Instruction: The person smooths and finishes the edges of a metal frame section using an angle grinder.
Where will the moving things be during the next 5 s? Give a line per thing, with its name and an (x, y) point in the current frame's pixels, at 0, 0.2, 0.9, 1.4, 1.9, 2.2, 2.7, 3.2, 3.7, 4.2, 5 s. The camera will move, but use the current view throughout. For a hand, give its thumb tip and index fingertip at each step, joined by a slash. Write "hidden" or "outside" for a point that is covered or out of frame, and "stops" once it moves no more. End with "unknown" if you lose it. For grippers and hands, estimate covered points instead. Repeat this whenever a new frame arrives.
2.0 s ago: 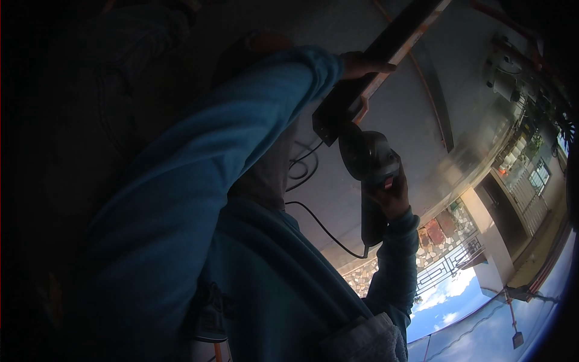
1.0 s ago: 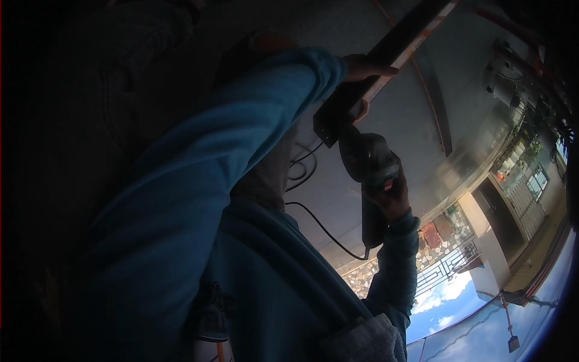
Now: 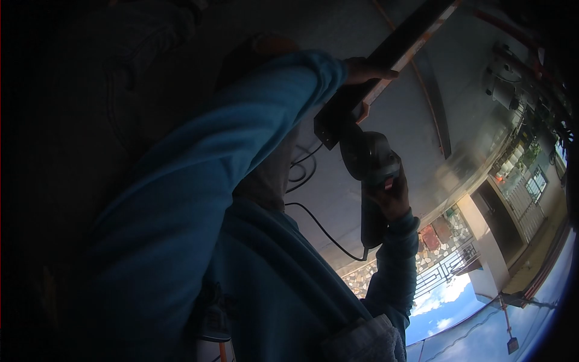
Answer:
black metal frame section with orange tape: (385, 60) (384, 60) (383, 61) (382, 62) (406, 80) (448, 101) (443, 110) (454, 143) (415, 126) (414, 115) (400, 99)
corded angle grinder: (375, 176) (375, 175) (375, 173) (383, 183) (379, 224) (370, 265) (307, 288) (237, 286) (268, 257) (279, 260) (297, 257)
right hand: (366, 190)/(382, 154) (367, 187)/(383, 151) (365, 185)/(382, 150) (374, 193)/(394, 159) (371, 231)/(386, 216) (358, 264)/(370, 258) (304, 289)/(313, 291) (233, 284)/(242, 288) (262, 255)/(280, 260) (271, 260)/(290, 260) (289, 264)/(306, 252)

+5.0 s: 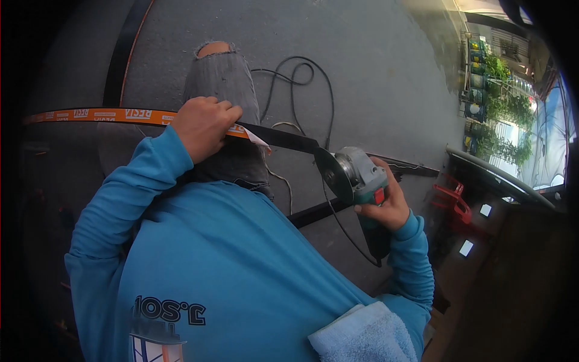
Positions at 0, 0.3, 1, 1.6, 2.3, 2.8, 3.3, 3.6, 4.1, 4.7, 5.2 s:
black metal frame section with orange tape: (165, 118) (163, 119) (165, 123) (163, 125) (160, 126) (158, 130) (157, 132) (157, 133) stops
left hand: (220, 131)/(228, 117) (221, 131)/(228, 117) (220, 135)/(227, 123) (220, 136)/(225, 124) (216, 138)/(223, 131) stops
right hand: (361, 210)/(369, 159) (361, 210)/(367, 160) (357, 214)/(363, 163) (356, 216)/(364, 166) (357, 219)/(364, 168) (359, 220)/(365, 169) stops

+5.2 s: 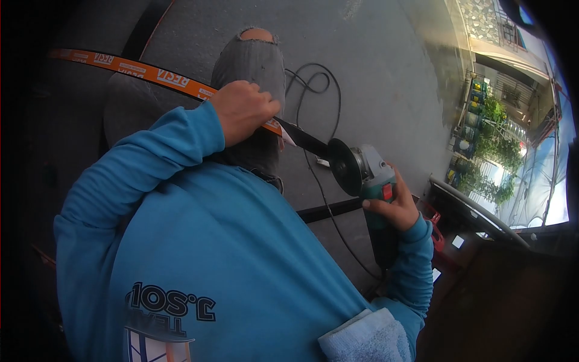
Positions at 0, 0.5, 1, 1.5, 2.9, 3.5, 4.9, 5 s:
black metal frame section with orange tape: (195, 90) (193, 89) (193, 87) (245, 91) (303, 112) (312, 120) (312, 125) (312, 126)
corded angle grinder: (374, 184) (372, 181) (380, 181) (377, 198) (356, 204) (342, 198) (340, 194) (339, 194)
left hand: (259, 113)/(259, 108) (259, 111)/(258, 108) (258, 111)/(259, 108) (284, 126)/(315, 113) (283, 129)/(304, 94) (292, 134)/(311, 102) (290, 138)/(312, 107) (290, 138)/(313, 108)
right hand: (369, 205)/(374, 165) (368, 202)/(373, 162) (373, 202)/(384, 158) (367, 212)/(387, 185) (340, 217)/(374, 205) (325, 208)/(361, 203) (322, 204)/(358, 201) (320, 203)/(357, 200)

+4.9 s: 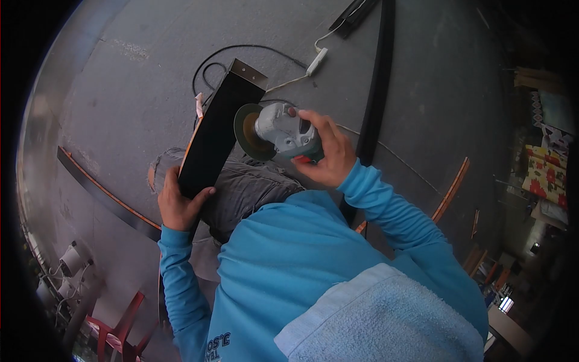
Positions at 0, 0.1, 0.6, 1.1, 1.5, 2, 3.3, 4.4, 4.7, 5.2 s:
corded angle grinder: (288, 136) (288, 136) (285, 133) (283, 134) (281, 133) (279, 133) (272, 129) (267, 126) stops
right hand: (299, 158)/(303, 112) (298, 159)/(303, 112) (298, 159)/(301, 111) (295, 159)/(298, 109) (292, 157)/(295, 107) (290, 158)/(293, 108) (283, 158)/(289, 105) (279, 157)/(285, 102) (279, 157)/(285, 102) (278, 154)/(284, 98)

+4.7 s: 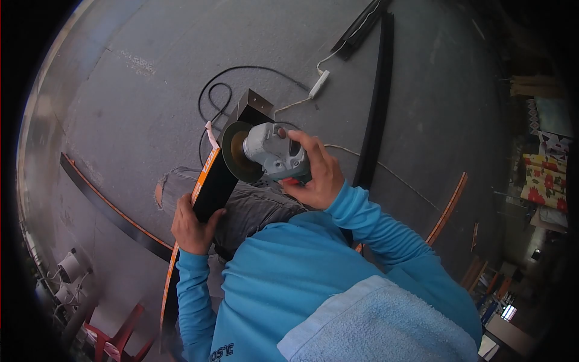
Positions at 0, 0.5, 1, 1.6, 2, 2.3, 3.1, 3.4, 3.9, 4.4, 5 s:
corded angle grinder: (277, 155) (274, 153) (266, 146) (292, 163) (290, 163) (287, 162) (281, 160) (280, 159) (277, 157) (273, 155) (274, 165)
right hand: (286, 182)/(292, 132) (285, 179)/(292, 129) (276, 173)/(285, 120) (300, 186)/(306, 143) (298, 186)/(305, 143) (297, 185)/(303, 143) (292, 183)/(297, 138) (290, 182)/(296, 137) (288, 181)/(292, 134) (284, 180)/(289, 133) (286, 189)/(290, 142)

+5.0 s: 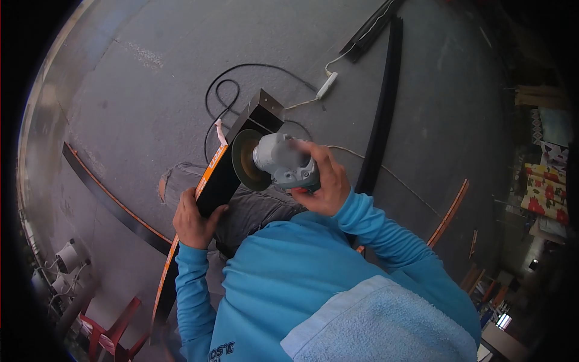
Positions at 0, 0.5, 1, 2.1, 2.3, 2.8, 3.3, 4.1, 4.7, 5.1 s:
black metal frame section with orange tape: (218, 186) (220, 182) (221, 182) (221, 185) (220, 184) (222, 184) (222, 182) (215, 176) (203, 190) (204, 205)
corded angle grinder: (285, 163) (303, 163) (302, 163) (292, 156) (293, 158) (299, 162) (304, 163) (324, 167) (341, 153) (335, 154)
left hand: (224, 206)/(196, 189) (225, 207)/(197, 188) (226, 207)/(198, 189) (228, 208)/(199, 190) (227, 207)/(198, 189) (226, 207)/(197, 189) (227, 207)/(198, 188) (217, 209)/(192, 179) (187, 211)/(198, 201) (195, 198)/(196, 207)
right hand: (295, 188)/(304, 141) (310, 186)/(320, 144) (309, 187)/(318, 144) (300, 181)/(311, 137) (301, 181)/(310, 138) (305, 184)/(316, 143) (310, 185)/(318, 145) (324, 187)/(338, 149) (337, 177)/(351, 126) (340, 176)/(333, 123)

